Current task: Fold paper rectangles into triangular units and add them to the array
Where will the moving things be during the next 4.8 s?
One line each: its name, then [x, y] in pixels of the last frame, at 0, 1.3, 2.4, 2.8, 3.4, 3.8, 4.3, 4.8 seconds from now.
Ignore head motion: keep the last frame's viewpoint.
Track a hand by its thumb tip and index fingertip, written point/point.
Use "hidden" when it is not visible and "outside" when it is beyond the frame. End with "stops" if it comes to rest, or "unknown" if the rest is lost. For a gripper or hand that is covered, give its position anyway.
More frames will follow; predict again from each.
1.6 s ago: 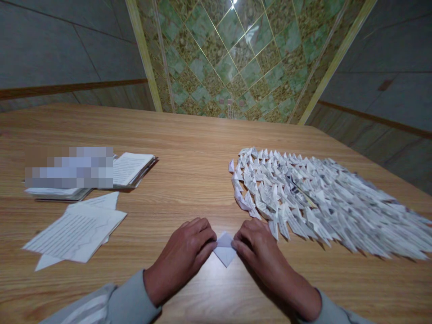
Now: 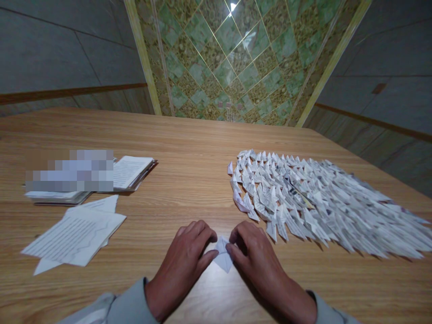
small folded white paper boat: [222, 254] [225, 251] [222, 244] [222, 249] [223, 251] [223, 255] [219, 255] [219, 249]
left hand: [215, 250]/[216, 246] [221, 247]/[223, 258] [218, 243]/[220, 254] [219, 245]/[218, 260] [221, 246]/[215, 262] [226, 256]/[220, 266] [222, 247]/[215, 263] [222, 242]/[217, 252]
right hand: [232, 247]/[232, 246] [227, 243]/[229, 242] [229, 248]/[230, 242] [231, 244]/[232, 249] [230, 245]/[237, 247] [230, 244]/[236, 247] [227, 250]/[230, 257] [230, 242]/[230, 250]

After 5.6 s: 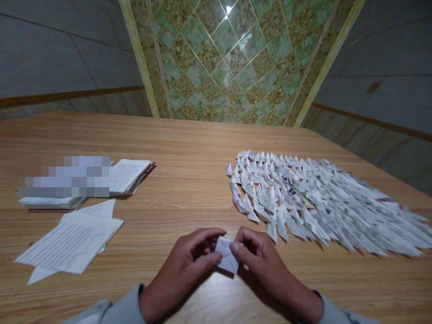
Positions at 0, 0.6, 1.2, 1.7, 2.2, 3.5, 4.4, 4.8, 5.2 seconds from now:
small folded white paper boat: [227, 255] [226, 247] [220, 263] [220, 260] [220, 258] [221, 258] [220, 256] [220, 250] [220, 251]
left hand: [223, 254]/[227, 242] [219, 247]/[214, 250] [212, 260]/[212, 268] [218, 269]/[212, 275] [214, 262]/[209, 269] [216, 259]/[215, 267] [219, 252]/[219, 263] [215, 244]/[218, 256] [213, 244]/[210, 255]
right hand: [228, 245]/[238, 260] [229, 251]/[233, 258] [220, 264]/[226, 271] [220, 269]/[227, 274] [225, 257]/[231, 261] [220, 263]/[224, 264] [223, 254]/[225, 266] [227, 246]/[225, 258] [229, 245]/[233, 258]

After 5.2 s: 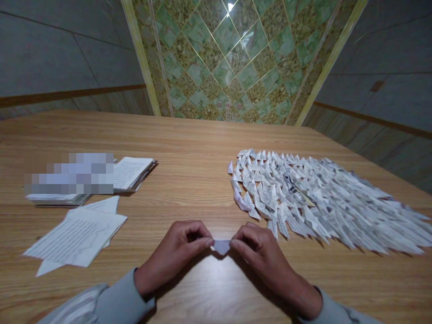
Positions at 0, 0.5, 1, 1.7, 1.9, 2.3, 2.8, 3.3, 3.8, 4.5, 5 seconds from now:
left hand: [215, 240]/[211, 250] [212, 232]/[209, 240] [220, 236]/[217, 244] [223, 246]/[220, 251] [225, 250]/[225, 254] [228, 258]/[216, 255] [231, 264]/[222, 258] [222, 256]/[217, 245] [223, 251]/[222, 243] [218, 246]/[222, 242] [216, 252]/[227, 256]
right hand: [231, 241]/[234, 254] [234, 234]/[241, 252] [231, 237]/[236, 256] [222, 247]/[220, 248] [224, 245]/[219, 246] [223, 248]/[213, 247] [218, 250]/[217, 248] [224, 252]/[216, 238] [224, 254]/[217, 248] [225, 248]/[222, 245] [220, 251]/[223, 245]

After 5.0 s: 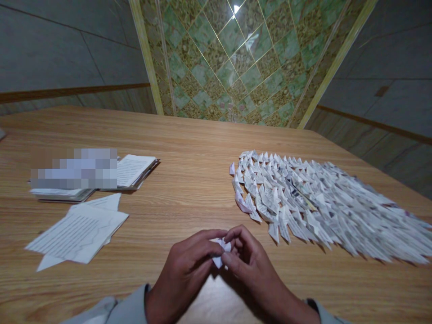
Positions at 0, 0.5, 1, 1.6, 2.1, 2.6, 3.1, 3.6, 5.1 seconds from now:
small folded white paper boat: [221, 251] [221, 246] [219, 246] [222, 263] [224, 249] [228, 246] [221, 246] stops
left hand: [217, 253]/[228, 258] [221, 242]/[227, 233] [229, 250]/[225, 251] [228, 266]/[221, 269] [223, 239]/[224, 256] [228, 257]/[228, 238] [213, 250]/[223, 236] [218, 256]/[226, 251] [226, 251]/[222, 247]
right hand: [221, 252]/[224, 246] [227, 250]/[228, 243] [229, 246]/[227, 248] [230, 251]/[231, 263] [226, 264]/[222, 235] [233, 252]/[226, 229] [229, 251]/[229, 237] [230, 250]/[228, 257] [229, 245]/[229, 237]

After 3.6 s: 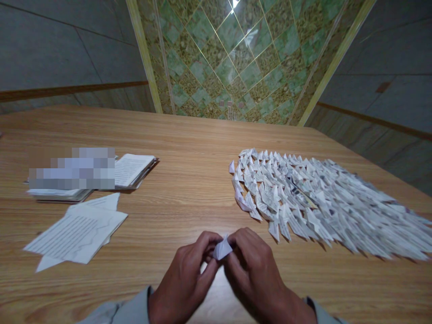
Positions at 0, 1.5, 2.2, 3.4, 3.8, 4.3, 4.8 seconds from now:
small folded white paper boat: [223, 248] [224, 246] [223, 252] [229, 262] [224, 266] [223, 253] [222, 260]
left hand: [219, 255]/[226, 250] [226, 250]/[223, 246] [225, 250]/[220, 260] [229, 252]/[226, 268] [225, 253]/[218, 268] [229, 255]/[224, 264] [224, 249]/[219, 261]
right hand: [230, 249]/[228, 256] [229, 244]/[229, 236] [225, 243]/[228, 256] [230, 244]/[233, 255] [227, 256]/[231, 262] [225, 249]/[228, 256] [225, 249]/[231, 259]

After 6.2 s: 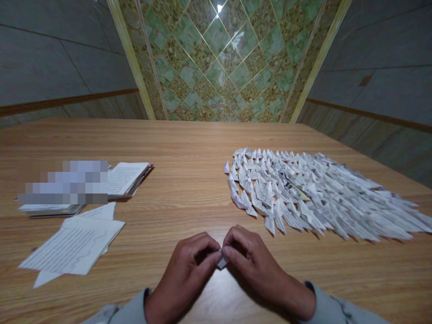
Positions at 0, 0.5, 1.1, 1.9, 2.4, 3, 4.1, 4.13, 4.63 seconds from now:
small folded white paper boat: [222, 260] [218, 251] [217, 234] [215, 241] [219, 239] [217, 241] [217, 232] [217, 233] [215, 229]
left hand: [225, 250]/[222, 264] [217, 238]/[214, 254] [200, 226]/[200, 231] [221, 249]/[214, 238] [217, 240]/[213, 235] [223, 246]/[221, 231] [213, 228]/[209, 228] [213, 228]/[209, 229] [214, 228]/[214, 227]
right hand: [221, 247]/[225, 260] [227, 237]/[232, 251] [236, 237]/[231, 235] [222, 248]/[223, 255] [225, 242]/[228, 245] [223, 243]/[224, 251] [228, 236]/[231, 239] [228, 236]/[230, 239] [227, 231]/[230, 235]

